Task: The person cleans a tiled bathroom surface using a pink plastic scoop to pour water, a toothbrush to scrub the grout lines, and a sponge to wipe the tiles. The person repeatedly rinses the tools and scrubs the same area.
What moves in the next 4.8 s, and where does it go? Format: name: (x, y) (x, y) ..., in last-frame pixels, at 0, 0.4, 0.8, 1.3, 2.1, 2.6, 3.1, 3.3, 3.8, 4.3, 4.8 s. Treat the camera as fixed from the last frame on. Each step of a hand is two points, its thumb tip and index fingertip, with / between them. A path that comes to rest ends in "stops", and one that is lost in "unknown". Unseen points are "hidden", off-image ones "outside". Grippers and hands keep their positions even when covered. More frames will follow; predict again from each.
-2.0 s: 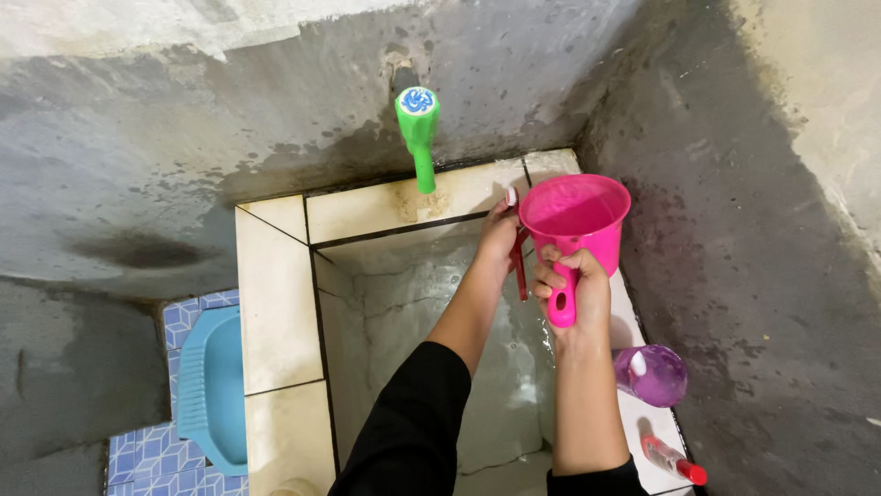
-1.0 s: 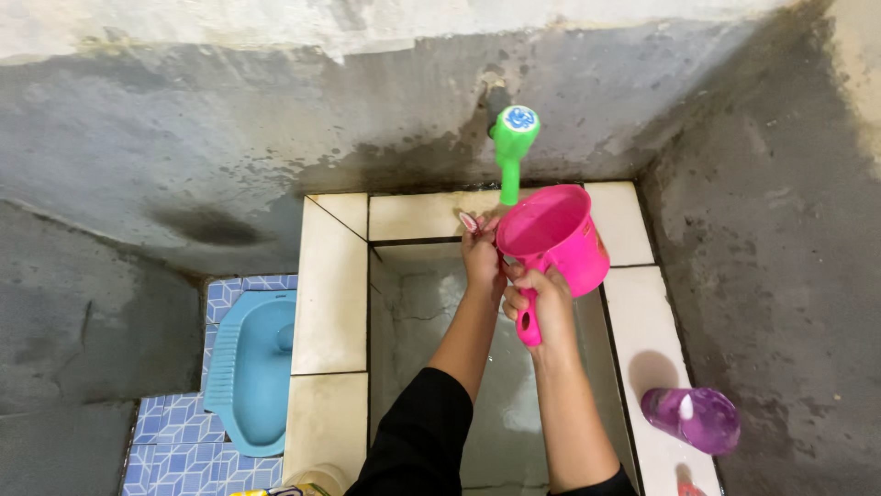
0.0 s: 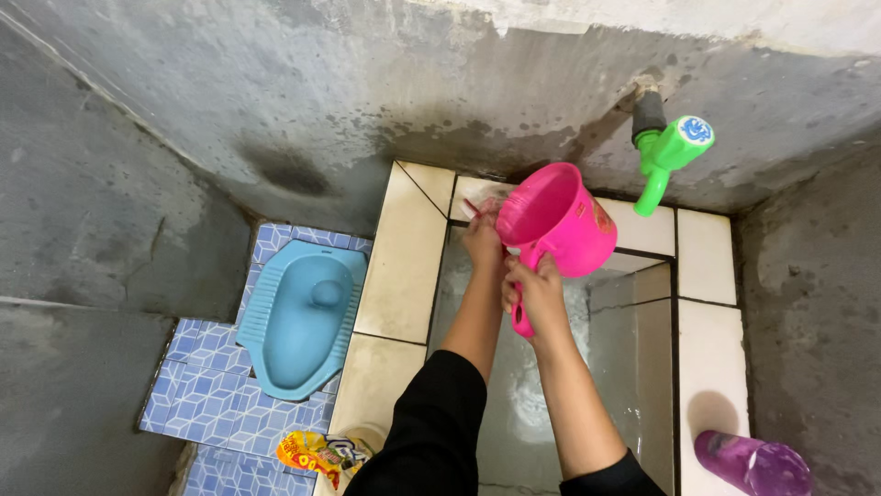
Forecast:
pink plastic water scoop: (553, 229) (562, 224) (564, 242) (576, 290) (599, 266) (592, 264) (578, 274) (562, 276) (543, 286) (504, 284) (464, 279)
red toothbrush: (479, 214) (483, 217) (504, 223) (516, 262) (545, 237) (533, 236) (516, 248) (501, 254) (485, 269) (446, 280) (406, 288)
left hand: (489, 215)/(492, 202) (492, 217)/(502, 206) (530, 235)/(524, 217) (549, 275)/(545, 242) (577, 246)/(570, 216) (566, 248)/(561, 211) (548, 259)/(543, 220) (532, 264)/(525, 227) (516, 277)/(509, 241) (475, 280)/(462, 244) (438, 284)/(416, 246)
right hand: (511, 264)/(519, 260) (501, 267)/(510, 262) (536, 295)/(540, 284) (585, 349)/(576, 342) (663, 236)/(663, 220) (639, 217)/(684, 209) (616, 210)/(662, 205) (582, 218)/(623, 202) (606, 210)/(658, 205) (540, 207)/(589, 193) (463, 205)/(515, 182)

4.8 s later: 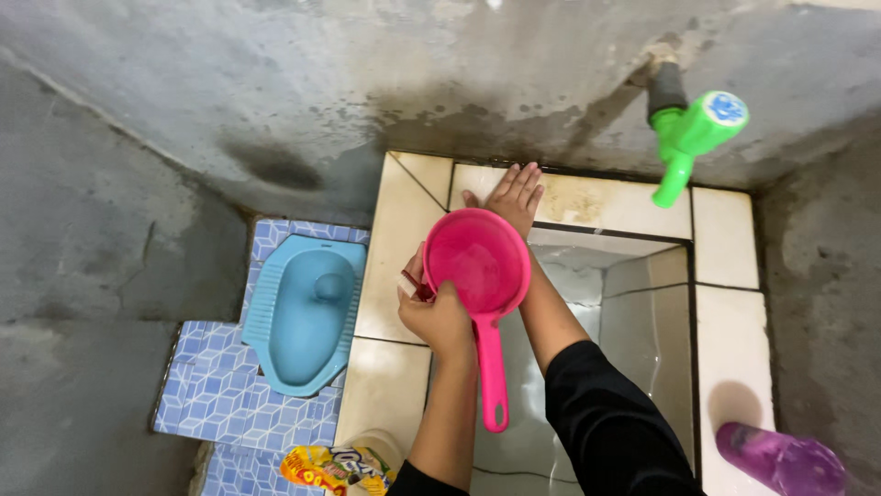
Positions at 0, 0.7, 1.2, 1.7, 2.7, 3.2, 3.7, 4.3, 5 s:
pink plastic water scoop: (478, 278) (419, 277) (427, 278) (500, 326) (526, 421) (536, 417) stops
red toothbrush: (416, 289) (359, 303) (356, 304) (435, 325) (496, 464) (468, 430) (463, 234) (467, 190) (439, 190)
left hand: (449, 284)/(423, 244) (395, 289)/(361, 254) (398, 289)/(362, 249) (471, 322)/(446, 283) (484, 436)/(497, 417) (487, 454)/(458, 404) (465, 393)/(434, 342) (457, 306)/(430, 247) (434, 299)/(438, 248)
right hand: (469, 194)/(523, 166) (414, 193)/(448, 158) (412, 232)/(410, 203) (548, 333)/(522, 332) (534, 457)/(559, 440) (484, 464)/(470, 448) (477, 254)/(468, 231) (481, 206)/(461, 181) (463, 197)/(441, 176)

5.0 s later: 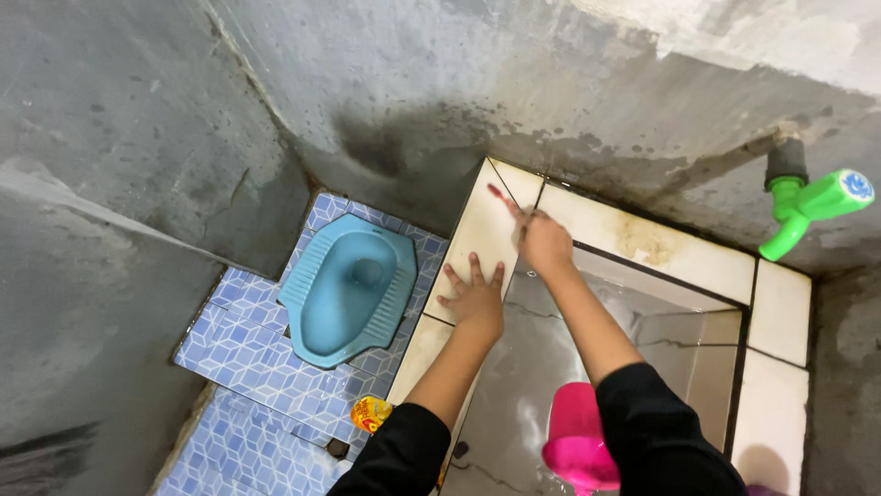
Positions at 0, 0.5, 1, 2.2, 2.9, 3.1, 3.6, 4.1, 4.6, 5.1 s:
red toothbrush: (513, 208) (511, 180) (502, 191) (515, 227) (544, 241) (550, 243) (538, 238) (501, 252) (505, 228) (502, 246)
left hand: (487, 306)/(501, 260) (487, 309)/(500, 259) (490, 311)/(502, 259) (492, 310)/(502, 258) (494, 311)/(502, 262) (495, 307)/(502, 259) (494, 312)/(503, 260) (498, 313)/(503, 261) (498, 320)/(473, 289) (494, 327)/(472, 285)
right hand: (534, 220)/(518, 196) (515, 206)/(502, 183) (510, 195)/(514, 201) (533, 246)/(527, 234) (552, 264)/(546, 236) (551, 273)/(543, 249) (544, 273)/(535, 249) (524, 261)/(518, 258) (514, 247)/(508, 244) (508, 274)/(502, 273)

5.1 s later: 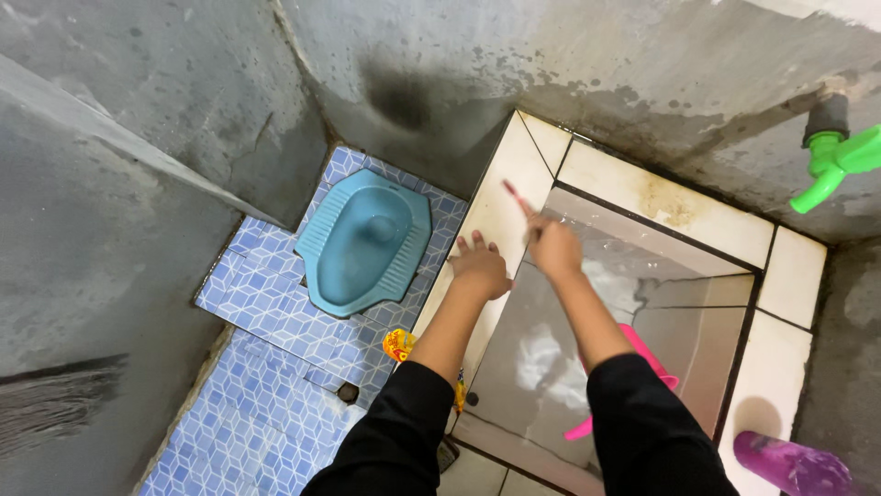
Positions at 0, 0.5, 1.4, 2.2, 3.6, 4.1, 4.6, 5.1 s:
red toothbrush: (523, 204) (494, 234) (512, 201) (532, 211) (484, 352) (523, 359) (801, 356) (851, 298)
clear tub with yellow soap packet: (403, 349) (403, 349) (403, 349) (403, 349) (431, 373) (481, 371) (749, 333) (804, 256)
left hand: (511, 284)/(490, 242) (510, 282)/(491, 243) (507, 283)/(488, 262) (510, 285)/(480, 241) (446, 383)/(396, 350) (492, 373)/(463, 338) (703, 342)/(715, 296) (748, 273)/(749, 238)
right hand: (528, 233)/(521, 232) (517, 242)/(511, 237) (516, 230)/(510, 225) (540, 245)/(535, 244) (468, 375)/(472, 354) (493, 389)/(506, 354) (733, 353)/(764, 345) (797, 291)/(821, 290)

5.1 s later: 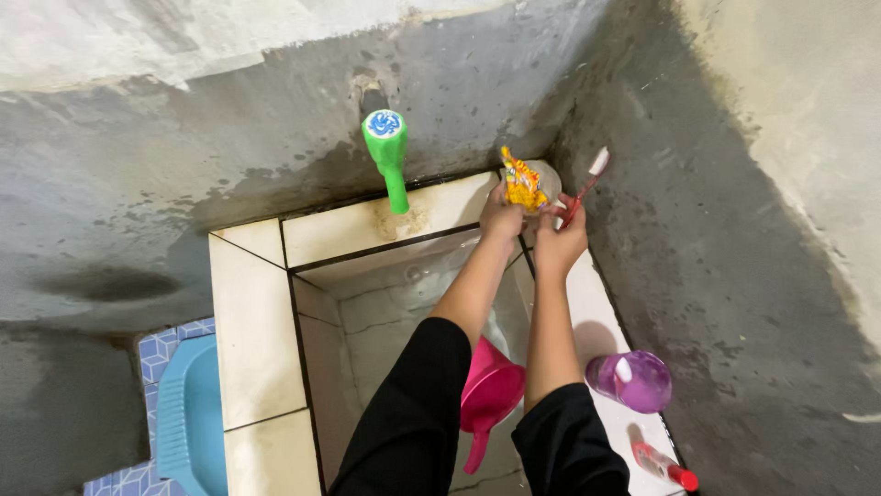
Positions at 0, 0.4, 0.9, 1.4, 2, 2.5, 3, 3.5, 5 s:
red toothbrush: (582, 190) (576, 181) (463, 287) (366, 311) (365, 342) (365, 332) (355, 307) (348, 272) (363, 303)
clear tub with yellow soap packet: (526, 185) (547, 164) (551, 174) stops
left hand: (521, 211)/(507, 182) (539, 199)/(520, 172) (442, 312)/(434, 286) (313, 404)/(285, 387) (354, 399)/(299, 385) (351, 393)/(313, 378) (355, 393)/(309, 376) stops
right hand: (547, 212)/(562, 198) (548, 198)/(558, 185) (472, 301)/(453, 306) (386, 340)/(369, 315) (381, 355)/(359, 332) (386, 352)/(364, 329) (378, 334)/(361, 315) (376, 308)/(357, 289) (375, 307)/(354, 288)

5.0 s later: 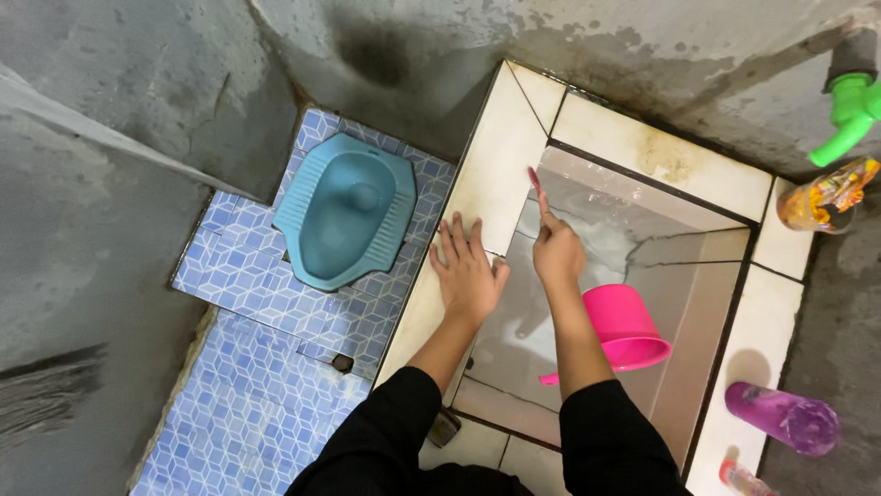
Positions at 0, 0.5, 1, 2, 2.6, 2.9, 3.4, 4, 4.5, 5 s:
red toothbrush: (541, 196) (544, 187) (541, 176) (493, 195) (493, 166) (484, 191) (484, 200) (474, 238) (485, 245) (493, 258)
left hand: (497, 261)/(473, 221) (497, 259)/(474, 219) (498, 263)/(475, 221) (495, 263)/(468, 220) (496, 261)/(470, 220) (494, 261)/(466, 220) (479, 262)/(449, 224) (475, 256)/(442, 224) (480, 255)/(456, 223) (482, 247)/(459, 220)
right hand: (548, 206)/(543, 177) (551, 213)/(545, 184) (548, 222)/(539, 197) (511, 214)/(503, 206) (502, 207)/(495, 201) (495, 211)/(489, 199) (498, 235)/(492, 230) (494, 254)/(483, 237) (500, 255)/(495, 250) (511, 266)/(504, 257)

